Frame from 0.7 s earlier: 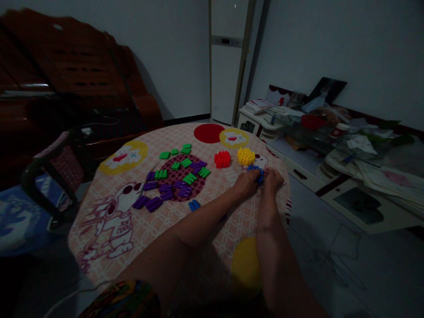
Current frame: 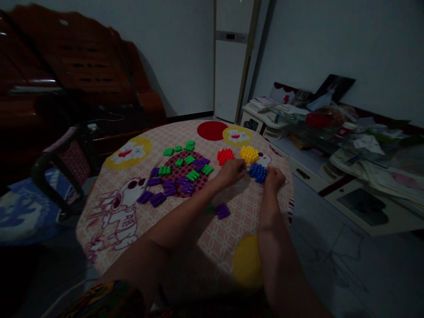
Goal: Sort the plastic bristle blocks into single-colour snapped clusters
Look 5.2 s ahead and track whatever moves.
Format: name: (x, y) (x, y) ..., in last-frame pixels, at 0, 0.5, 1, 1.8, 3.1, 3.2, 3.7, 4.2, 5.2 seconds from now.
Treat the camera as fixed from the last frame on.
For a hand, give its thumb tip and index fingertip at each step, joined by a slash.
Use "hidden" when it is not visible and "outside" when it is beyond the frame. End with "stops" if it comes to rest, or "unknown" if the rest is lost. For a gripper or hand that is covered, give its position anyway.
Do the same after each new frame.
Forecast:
blue bristle block: (198, 203) (198, 203) (199, 193) (243, 176) hidden hidden hidden hidden hidden
left hand: (241, 174)/(245, 171) (201, 196)/(206, 194) (201, 197)/(204, 195) (240, 178)/(244, 173) (212, 175)/(215, 172) (195, 170)/(197, 168) (168, 171)/(167, 169) (172, 174)/(174, 169) (157, 172)/(162, 165)
right hand: (271, 168)/(267, 170) (270, 169)/(268, 172) (270, 169)/(272, 174) (270, 169)/(269, 172) (271, 168)/(266, 169) (271, 168)/(267, 169) (271, 168)/(266, 169) (274, 167)/(269, 169) (231, 174)/(230, 178)

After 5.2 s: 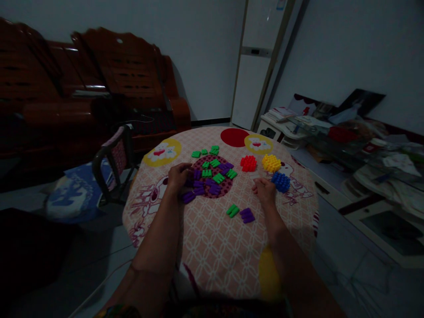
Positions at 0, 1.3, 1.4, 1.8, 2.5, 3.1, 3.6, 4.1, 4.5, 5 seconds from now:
purple bristle block: hidden (219, 190) (219, 189) (226, 183) (234, 179) (237, 177) (254, 178) stops
left hand: (187, 171)/(191, 165) (216, 196)/(223, 187) (216, 196)/(222, 186) (230, 192)/(230, 184) (237, 178)/(232, 178) (245, 185)/(241, 177) (254, 185)/(257, 176) (207, 168)/(208, 164) (189, 180)/(191, 179) (189, 179)/(189, 180)
right hand: (256, 179)/(253, 183) (256, 179)/(254, 183) (256, 179)/(254, 183) (256, 180)/(253, 183) (247, 183)/(245, 182) (258, 178)/(255, 182) (264, 178)/(259, 180) stops

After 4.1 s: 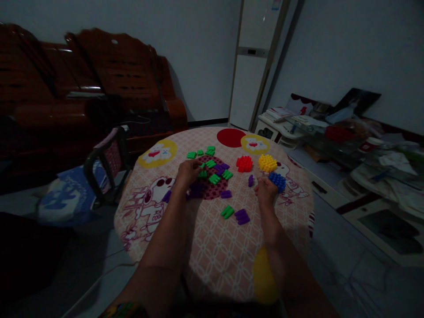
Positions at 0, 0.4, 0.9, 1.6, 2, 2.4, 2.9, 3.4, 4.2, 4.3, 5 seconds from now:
purple bristle block: (196, 187) (196, 187) (196, 187) (197, 188) (231, 178) (246, 178) stops
purple bristle block: (219, 170) (219, 170) (219, 170) (219, 170) (219, 170) (219, 170) (220, 169) (220, 169) (244, 177) stops
left hand: (202, 169)/(203, 165) (184, 181)/(186, 180) (184, 181)/(184, 181) (199, 188)/(202, 183) (231, 184)/(231, 181) (244, 182)/(246, 178) (230, 171)/(233, 164) (214, 170)/(219, 166) (244, 183)/(245, 178) (244, 183)/(246, 178) (220, 172)/(221, 171)

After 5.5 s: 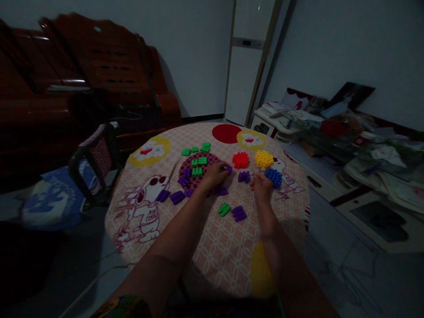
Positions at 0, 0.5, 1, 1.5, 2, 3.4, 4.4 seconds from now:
purple bristle block: (229, 170) (237, 179) (242, 179) (241, 178) hidden hidden hidden
purple bristle block: (177, 197) (177, 197) (177, 197) (177, 197) (177, 197) (179, 194) (238, 173)
left hand: (225, 172)/(229, 168) (232, 182)/(235, 179) (239, 184)/(242, 181) (240, 183)/(241, 180) (240, 185)/(240, 172) (177, 200)/(177, 193) (234, 179)/(240, 172)

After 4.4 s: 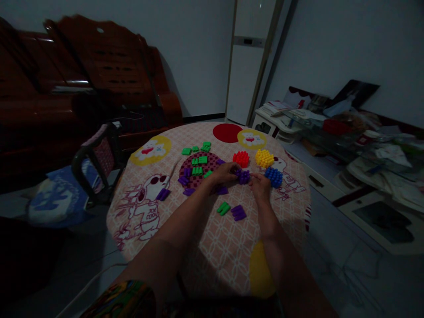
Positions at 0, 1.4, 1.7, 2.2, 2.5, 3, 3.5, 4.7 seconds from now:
purple bristle block: (184, 181) (184, 179) (185, 179) (236, 176) (236, 176) (235, 178) (236, 178) hidden
left hand: (234, 178)/(240, 172) (187, 183)/(184, 179) (189, 183)/(185, 179) (237, 180)/(235, 182) (233, 178)/(233, 179) (239, 188)/(236, 179) (232, 183)/(233, 178) (190, 178)/(190, 173)

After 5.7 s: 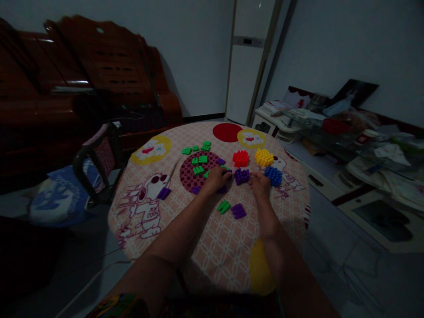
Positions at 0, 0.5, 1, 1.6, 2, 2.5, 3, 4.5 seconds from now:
purple bristle block: (238, 211) (238, 211) (238, 211) (238, 211) (240, 211) (244, 194) (244, 179) hidden
left hand: (229, 174)/(228, 179) (233, 183)/(234, 175) (233, 185)/(234, 177) (231, 181)/(233, 171) (239, 212)/(241, 203) (245, 198)/(243, 197) (245, 183)/(244, 183) (207, 190)/(207, 188)

